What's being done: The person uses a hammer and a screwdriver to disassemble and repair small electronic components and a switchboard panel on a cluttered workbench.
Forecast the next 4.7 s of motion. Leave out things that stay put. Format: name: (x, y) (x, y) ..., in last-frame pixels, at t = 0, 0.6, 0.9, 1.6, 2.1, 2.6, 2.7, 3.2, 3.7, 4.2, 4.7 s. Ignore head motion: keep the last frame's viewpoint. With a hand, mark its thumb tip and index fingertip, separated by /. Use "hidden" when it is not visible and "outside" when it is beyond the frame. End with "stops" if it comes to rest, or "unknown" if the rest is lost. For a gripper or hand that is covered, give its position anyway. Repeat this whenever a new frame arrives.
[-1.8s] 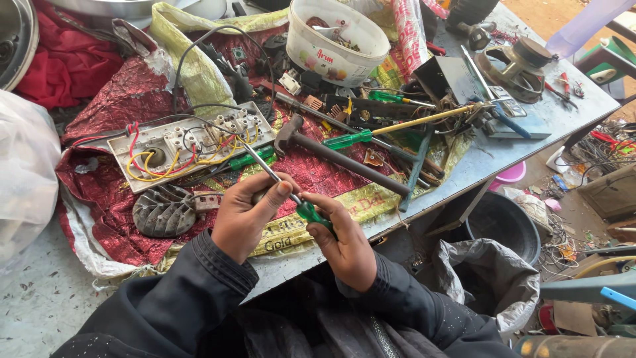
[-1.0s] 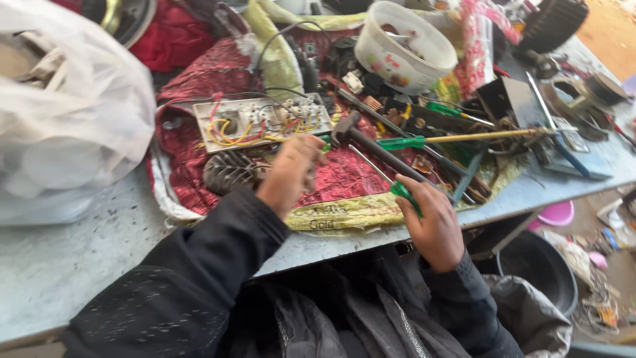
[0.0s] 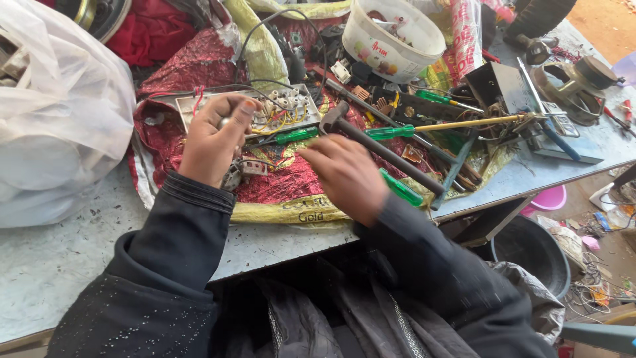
small green-handled screwdriver: (277, 138) (315, 154) (305, 175) (304, 186) (300, 179) (300, 180) (301, 179) (302, 174) (302, 173) (307, 160) (291, 184)
small round metal part with a center hole: (226, 123) (230, 132) (246, 136) (261, 152) (256, 148) (263, 150) (261, 150) (250, 145) (246, 143) (249, 155) (244, 157)
left hand: (246, 104)/(255, 107) (213, 101)/(231, 102) (230, 106)/(248, 106) (261, 120)/(267, 122) (251, 115)/(261, 112) (263, 123)/(273, 114) (266, 129)/(280, 112) (249, 127)/(246, 97) (241, 128)/(233, 94) (248, 138)/(234, 105) (244, 138)/(228, 103)
right hand: (318, 168)/(306, 151) (318, 169)/(320, 157) (312, 189)/(299, 161) (304, 202)/(300, 177) (301, 200)/(291, 165) (300, 200)/(288, 166) (300, 199)/(288, 166) (300, 199)/(292, 165) (298, 200)/(293, 166) (309, 193)/(302, 157) (297, 205)/(284, 175)

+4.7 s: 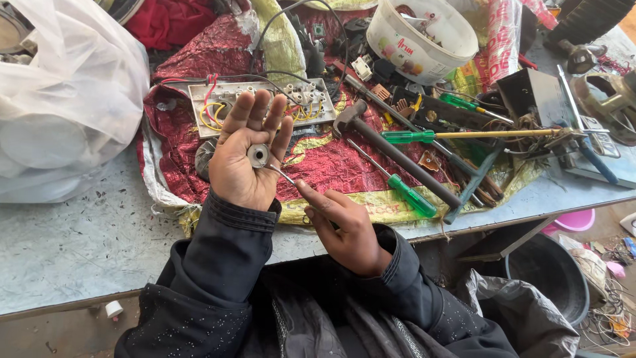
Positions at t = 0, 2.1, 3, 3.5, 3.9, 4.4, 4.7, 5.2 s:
small round metal part with a center hole: (258, 155) hidden (236, 165) (235, 157) (235, 151) (229, 135) (244, 116) (251, 125)
right hand: (308, 212)/(299, 179) (310, 224)/(306, 195) (311, 214)/(314, 181) (305, 213)/(306, 184) (300, 215)/(302, 187) (297, 207)/(294, 181) (296, 208)/(295, 181) (304, 210)/(305, 180)

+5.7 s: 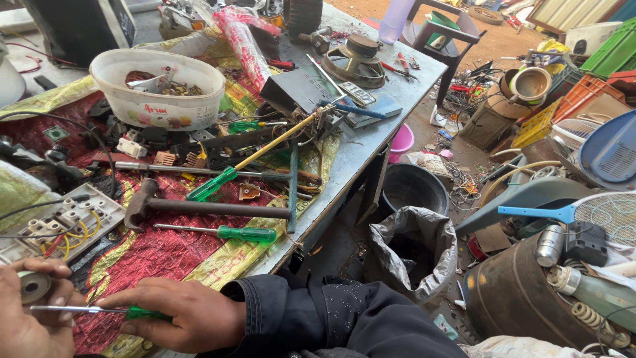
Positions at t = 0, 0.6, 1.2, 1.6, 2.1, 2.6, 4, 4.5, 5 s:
small round metal part with a center hole: (32, 286) (27, 291) (32, 278) (31, 272) (35, 292) (50, 289) (48, 294) (56, 289) (54, 290)
left hand: (2, 278)/(43, 282) outside/(39, 275) outside/(42, 274) outside/(43, 254) outside/(34, 276) outside/(64, 275) (24, 280)/(27, 251) (10, 265)/(39, 252) (23, 270)/(47, 248)
right hand: (130, 337)/(109, 310) (127, 339)/(108, 312) (128, 335)/(108, 307) (130, 333)/(110, 303) (130, 331)/(96, 303) (138, 329)/(101, 306) (143, 324)/(101, 304) stops

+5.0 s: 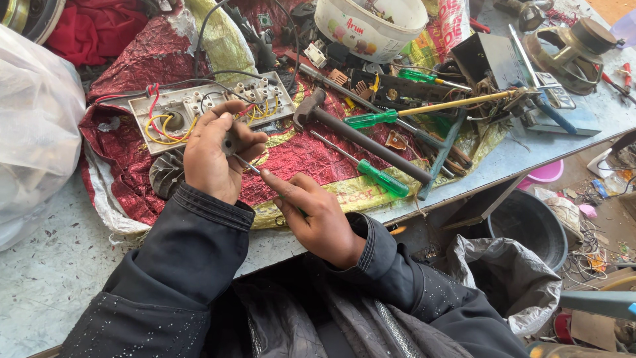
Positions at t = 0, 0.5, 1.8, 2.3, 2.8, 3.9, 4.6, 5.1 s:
small green-handled screwdriver: (275, 187) (271, 187) (296, 182) (280, 178) (280, 180) (294, 181) stops
small round metal part with a center hole: (230, 142) (233, 146) (197, 142) (213, 126) (221, 131) (248, 143) (250, 149) hidden
left hand: (220, 114)/(238, 106) (224, 114)/(243, 99) (182, 108)/(198, 103) (187, 106)/(217, 108) (199, 110)/(222, 118) (232, 117)/(256, 124) (232, 116)/(272, 129) (242, 120)/(272, 160)
right hand: (276, 203)/(263, 171) (275, 205)/(260, 173) (299, 192)/(295, 153) (275, 195)/(269, 156) (278, 196)/(270, 158) (289, 195)/(284, 162) (289, 198)/(283, 167) (302, 202)/(286, 174)

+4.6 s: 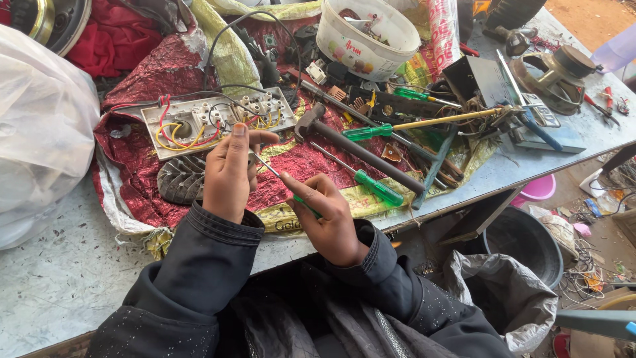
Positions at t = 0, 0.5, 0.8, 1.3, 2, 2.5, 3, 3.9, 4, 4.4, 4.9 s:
small green-handled screwdriver: (293, 192) (293, 192) (301, 194) (310, 195) (320, 191) (317, 191) (322, 186) (321, 178) stops
dark metal hammer: (354, 149) (354, 149) (354, 149) (354, 149) (354, 149) (354, 149) (354, 149) (347, 146) (350, 143) (335, 179) (350, 176)
small round metal part with a center hole: (252, 157) hidden hidden hidden (253, 150) (277, 168) (278, 168) (278, 169) (279, 170) stops
left hand: (237, 126)/(273, 140) (246, 131)/(272, 169) (249, 136)/(272, 172) (260, 145)/(268, 181) (255, 148)/(267, 141) (282, 177)/(286, 158) (275, 176)/(284, 156) (281, 179)/(277, 164) (280, 182)/(274, 169) (280, 181)/(266, 145) (280, 183)/(259, 137)
right hand: (288, 204)/(283, 174) (300, 208)/(285, 181) (295, 209)/(286, 178) (306, 206)/(291, 180) (312, 207)/(309, 177) (312, 204)/(312, 185) (320, 196)/(318, 173) (356, 160)/(355, 138) (363, 161)/(363, 133) (359, 215)/(356, 173) (360, 219)/(360, 180)

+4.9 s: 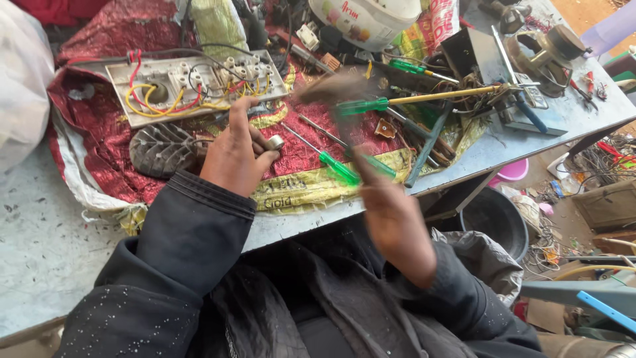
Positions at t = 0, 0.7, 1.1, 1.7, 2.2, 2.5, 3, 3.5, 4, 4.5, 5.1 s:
small green-handled screwdriver: (323, 155) (323, 155) (323, 155) (323, 155) (323, 155) (323, 155) (323, 155) (323, 155) (324, 135) (341, 136) (327, 155)
dark metal hammer: (356, 149) (325, 159) (323, 158) (336, 174) (343, 152) (335, 146) (365, 118) (355, 110) (355, 103) stops
small round metal part with a center hole: (274, 143) (275, 138) (275, 136) (276, 140) (274, 143) (276, 140) (273, 133) (281, 130) (284, 134) (280, 136) (275, 139)
left hand: (275, 153)/(255, 99) (275, 149)/(254, 93) (276, 147)/(254, 92) (279, 151)/(270, 141) (276, 152)/(261, 114) (279, 150)/(254, 101) (275, 146)/(266, 113) (283, 147)/(287, 116) (288, 152)/(286, 121) (284, 154)/(287, 123) (277, 148)/(280, 126)
right hand: (365, 195)/(366, 153) (354, 190)/(346, 157) (357, 197)/(340, 170) (345, 210)/(348, 160) (361, 192)/(358, 144) (345, 181)/(345, 159) (368, 161)/(370, 110) (358, 125)/(347, 100) (332, 157)/(333, 136) (350, 158)/(346, 140) (332, 175)/(318, 149)

